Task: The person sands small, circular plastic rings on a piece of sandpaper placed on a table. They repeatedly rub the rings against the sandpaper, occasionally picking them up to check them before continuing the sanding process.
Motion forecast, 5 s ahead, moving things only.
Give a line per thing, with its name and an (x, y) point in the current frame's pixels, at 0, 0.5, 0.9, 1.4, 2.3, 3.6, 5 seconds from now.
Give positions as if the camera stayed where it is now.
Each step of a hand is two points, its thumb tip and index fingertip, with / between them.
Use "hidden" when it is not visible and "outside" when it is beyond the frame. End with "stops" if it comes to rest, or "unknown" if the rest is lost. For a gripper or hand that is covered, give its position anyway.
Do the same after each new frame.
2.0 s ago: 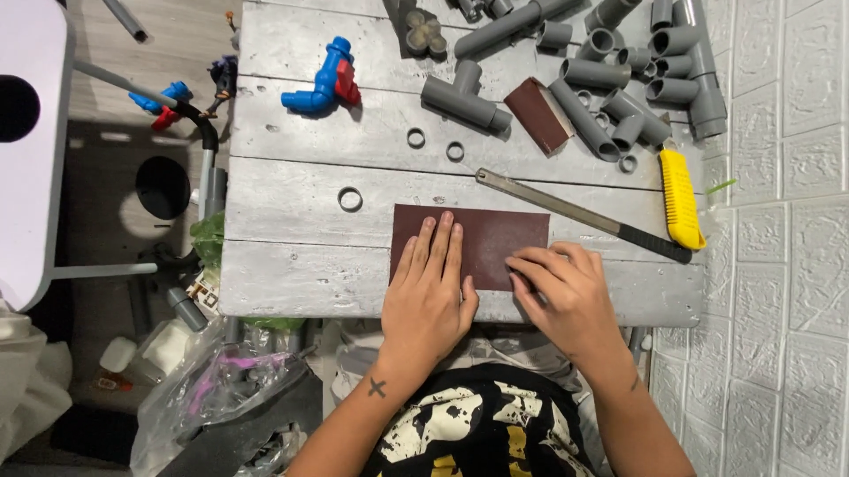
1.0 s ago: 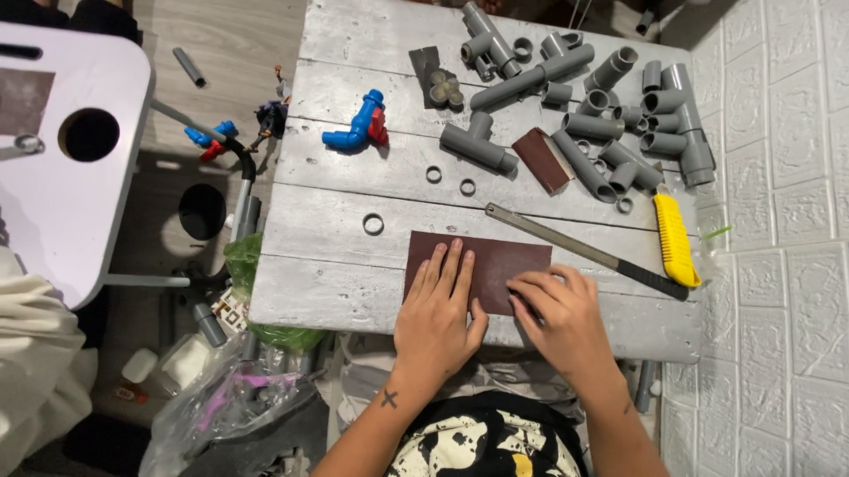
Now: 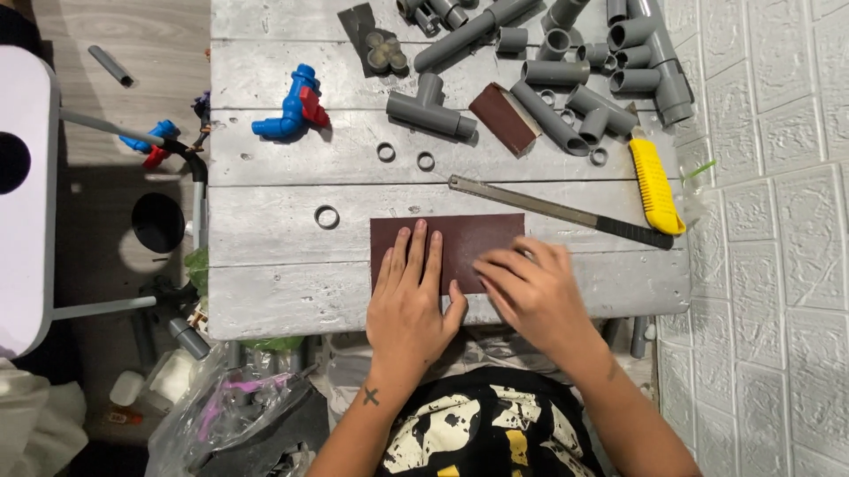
small gray plastic ring: hidden hidden hidden (503, 256) (539, 294) (501, 297) (473, 252)
small gray plastic ring: (326, 217) (326, 217) (326, 217) (326, 217) (396, 235) (470, 298) (313, 220)
left hand: (452, 282)/(438, 235) (452, 283)/(438, 235) (453, 284)/(437, 236) (445, 288)/(423, 239) (405, 246)/(416, 222) (500, 308)/(484, 256) (420, 275)/(423, 239)
right hand: (485, 271)/(479, 263) (489, 257)/(478, 248) (496, 259)/(486, 254) (502, 271)/(505, 245) (552, 312)/(547, 300) (496, 296)/(499, 293) (476, 265)/(471, 259)

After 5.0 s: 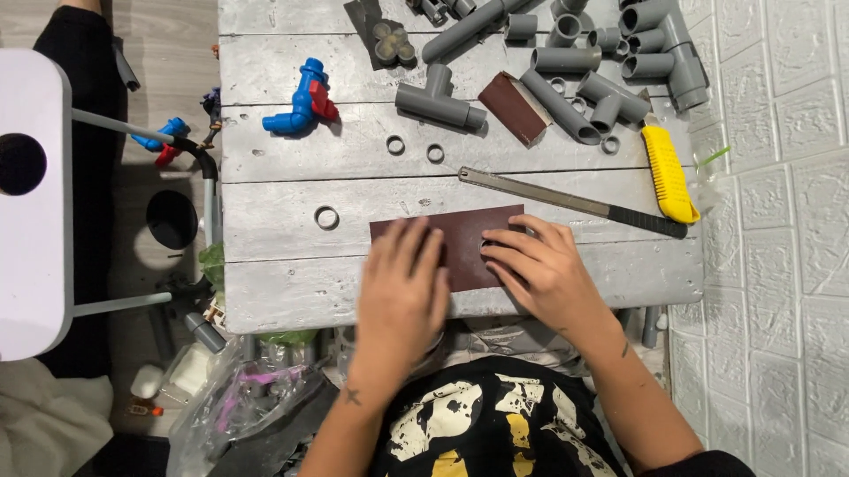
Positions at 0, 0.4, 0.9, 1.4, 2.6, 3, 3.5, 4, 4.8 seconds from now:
left hand: (435, 271)/(437, 235) (459, 272)/(447, 230) stops
right hand: (490, 260)/(485, 254) (490, 274)/(479, 270) (503, 268)/(490, 263) (489, 261)/(478, 257) (509, 250)/(495, 243) (509, 256)/(497, 249) (503, 265)/(490, 260) (502, 250)/(498, 236) (513, 267)/(500, 261)

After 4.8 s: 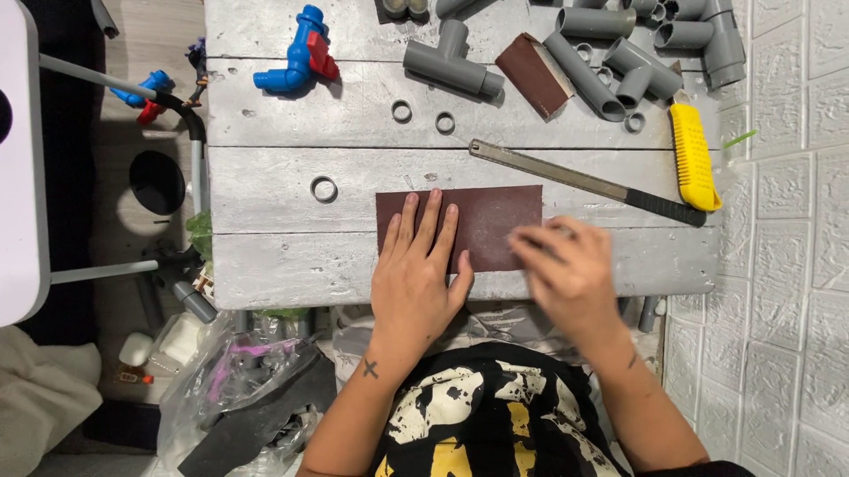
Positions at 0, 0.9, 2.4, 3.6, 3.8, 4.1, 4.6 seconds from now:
small gray plastic ring: hidden hidden hidden (564, 333) (582, 344) (583, 355) (545, 294)
left hand: (464, 254)/(456, 210) (465, 254)/(456, 210) (465, 253)/(455, 209) (491, 290)/(506, 263) (526, 338)/(541, 307) (597, 404)/(592, 346) (360, 206)/(348, 175)
right hand: (517, 249)/(504, 243) (496, 227)/(481, 224) (496, 243)/(494, 238) (566, 354)/(582, 328) (584, 365)/(600, 340) (588, 370)/(609, 354) (557, 304)/(552, 302)

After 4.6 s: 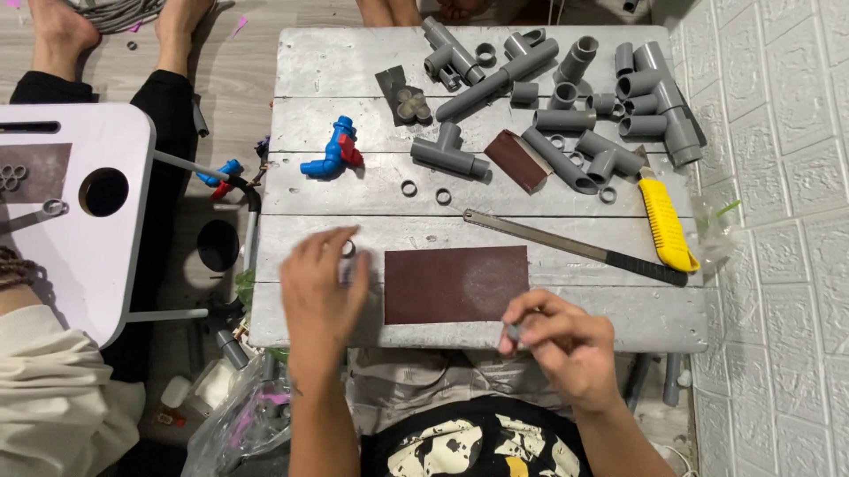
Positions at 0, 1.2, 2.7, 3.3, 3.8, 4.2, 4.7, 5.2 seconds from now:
small gray plastic ring: (515, 333) (517, 332) hidden hidden hidden hidden hidden (531, 299)
small gray plastic ring: (346, 248) (492, 330) (341, 250) stops
left hand: (369, 257)/(361, 233) (487, 332)/(499, 323) (473, 297)/(469, 259) (522, 304)/(475, 249) (521, 305)/(481, 248) (519, 305)/(495, 249) (519, 305)/(504, 250) (500, 303)/(477, 272)
right hand: (526, 343)/(519, 339) (500, 335)/(520, 300) (531, 297)/(522, 290) (532, 295)/(523, 284) (531, 292)/(521, 280) (530, 299)/(518, 286) (522, 277)/(510, 269) (534, 303)/(533, 295)

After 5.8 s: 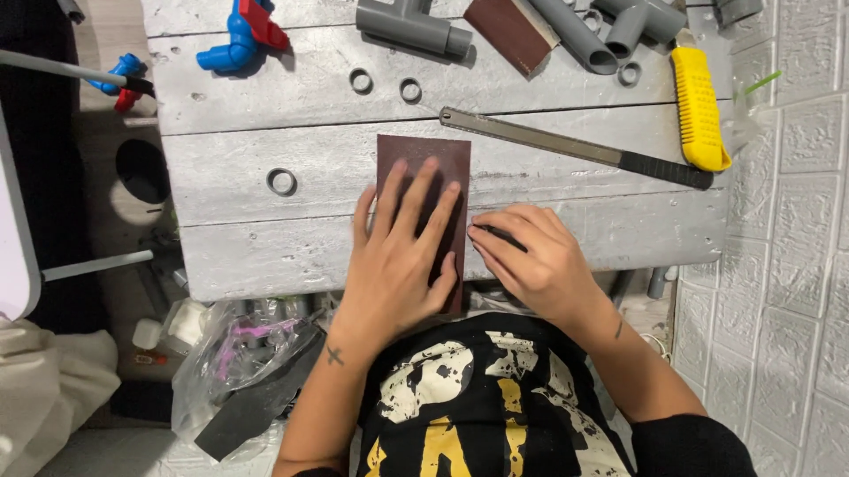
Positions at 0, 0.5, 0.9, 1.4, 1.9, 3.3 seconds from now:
small gray plastic ring: (474, 229) (468, 202) (464, 173) (480, 216) (476, 239) (444, 154)
left hand: (451, 255)/(454, 185) (458, 252)/(446, 180) (457, 251)/(434, 174) (458, 251)/(435, 175) (458, 250)/(433, 174) (449, 243)/(410, 167)
right hand: (480, 239)/(470, 235) (464, 211)/(456, 207) (462, 182)/(451, 178) (478, 231)/(467, 217) (477, 251)/(462, 237) (440, 170)/(434, 160)

